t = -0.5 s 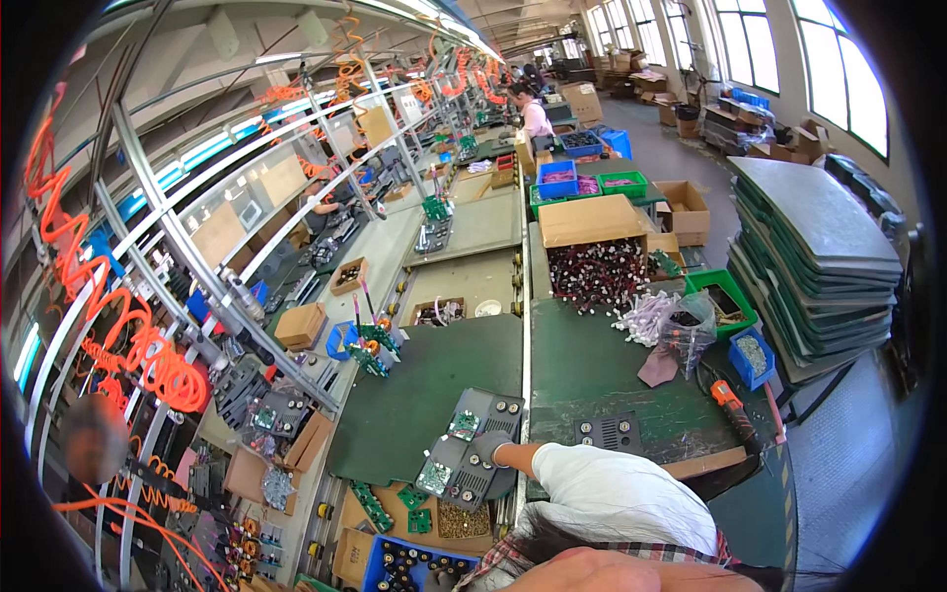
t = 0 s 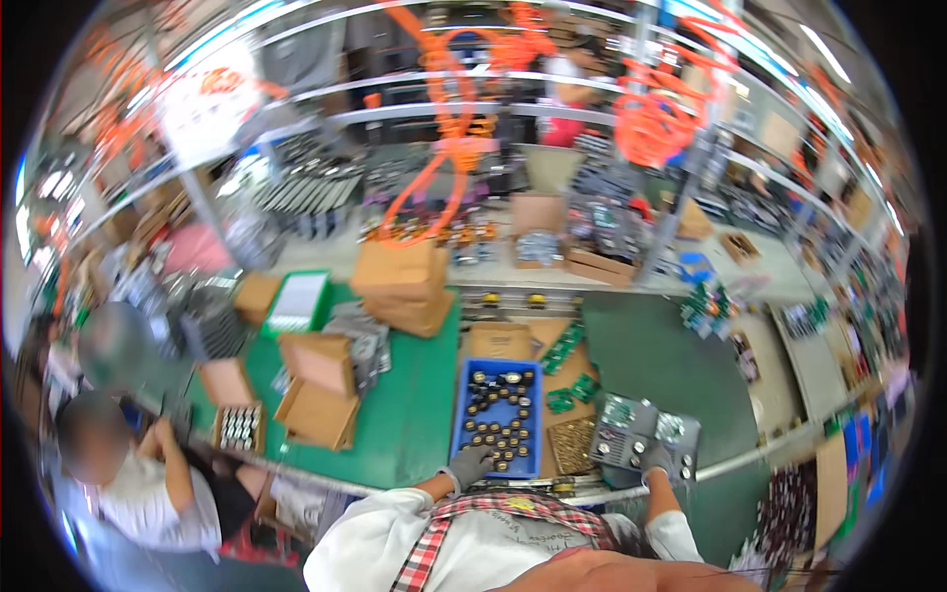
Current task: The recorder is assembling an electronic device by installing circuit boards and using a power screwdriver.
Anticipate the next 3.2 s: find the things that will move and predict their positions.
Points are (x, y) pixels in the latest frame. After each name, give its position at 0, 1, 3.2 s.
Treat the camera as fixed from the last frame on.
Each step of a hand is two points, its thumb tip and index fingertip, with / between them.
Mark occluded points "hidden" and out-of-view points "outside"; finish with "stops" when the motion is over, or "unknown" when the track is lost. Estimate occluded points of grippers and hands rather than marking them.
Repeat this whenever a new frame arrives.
gray plastic panel with circuit boards: (644, 438) (642, 428) (696, 322)
left hand: (494, 457)/(492, 453) (443, 462)/(442, 461) unknown
right hand: (645, 450)/(650, 446) (646, 442)/(651, 443) (648, 444)/(656, 424)

